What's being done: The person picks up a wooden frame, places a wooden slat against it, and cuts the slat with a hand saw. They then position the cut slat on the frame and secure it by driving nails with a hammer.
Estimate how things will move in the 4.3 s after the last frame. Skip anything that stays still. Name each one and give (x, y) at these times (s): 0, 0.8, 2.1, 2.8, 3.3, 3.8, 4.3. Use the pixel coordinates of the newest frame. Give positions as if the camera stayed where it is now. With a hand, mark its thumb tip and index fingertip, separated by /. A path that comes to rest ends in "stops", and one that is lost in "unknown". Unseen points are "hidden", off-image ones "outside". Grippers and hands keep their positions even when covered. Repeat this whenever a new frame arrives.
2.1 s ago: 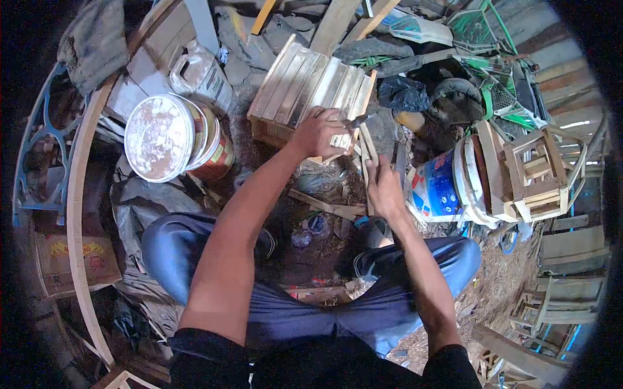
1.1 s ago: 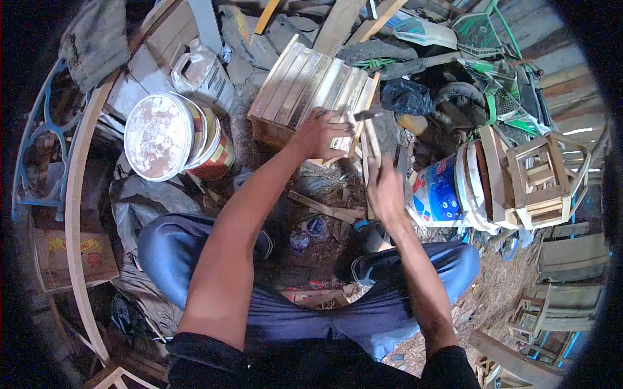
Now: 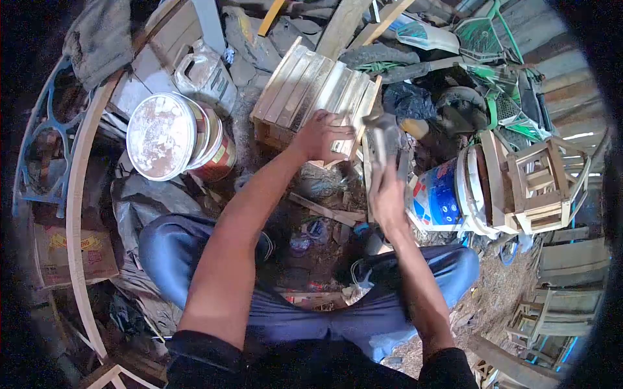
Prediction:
wooden-handled hammer: (381, 142) (363, 163) (360, 162) (360, 162) (383, 144) (357, 163) (385, 146)

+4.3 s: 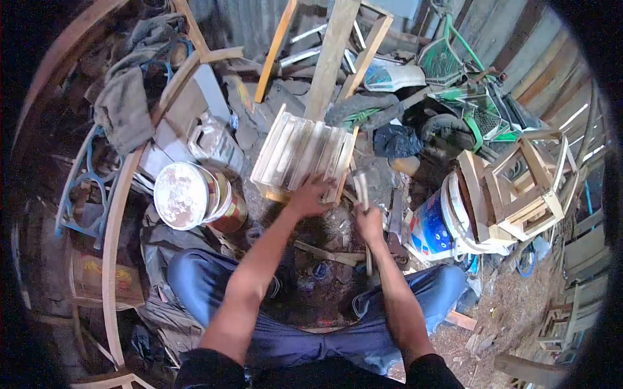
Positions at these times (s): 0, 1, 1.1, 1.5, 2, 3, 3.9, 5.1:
wooden-handled hammer: (362, 190) (369, 158) (365, 155) (379, 163) (393, 177) (356, 163) (260, 223) (306, 173)
slatted wooden frame: (304, 159) (299, 167) (297, 165) (300, 161) (317, 158) stops
left hand: (329, 206)/(331, 184) (274, 179)/(280, 182) (263, 180)/(275, 189) (260, 173)/(264, 185) (338, 188)/(335, 164) (317, 186)/(308, 169) (253, 235)/(255, 233) (297, 191)/(293, 188)
right hand: (356, 204)/(360, 205) (359, 162)/(361, 165) (354, 159)/(354, 165) (370, 162)/(361, 167) (374, 187)/(378, 187) (349, 177)/(355, 172) (265, 239)/(264, 232) (310, 192)/(310, 188)

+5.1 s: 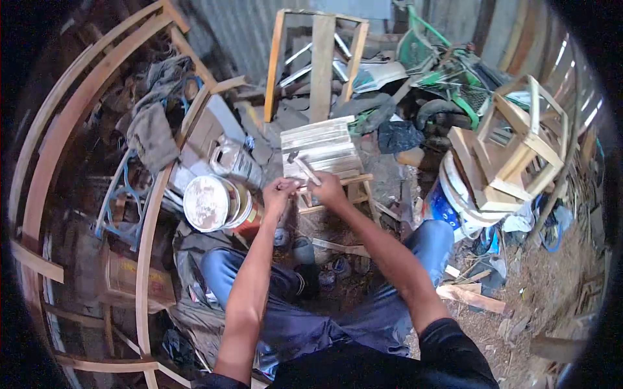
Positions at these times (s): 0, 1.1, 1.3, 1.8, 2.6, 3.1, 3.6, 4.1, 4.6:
wooden-handled hammer: (305, 168) (364, 157) (358, 161) stops
left hand: (299, 184)/(296, 183) (345, 167)/(346, 166) (346, 166)/(346, 162) (347, 170)/(347, 169) (350, 173)/(350, 170) (351, 172)/(351, 171) (351, 173)/(351, 171) (351, 172)/(351, 171) (347, 167)/(346, 165)
right hand: (309, 183)/(310, 181) (361, 173)/(366, 170) stops

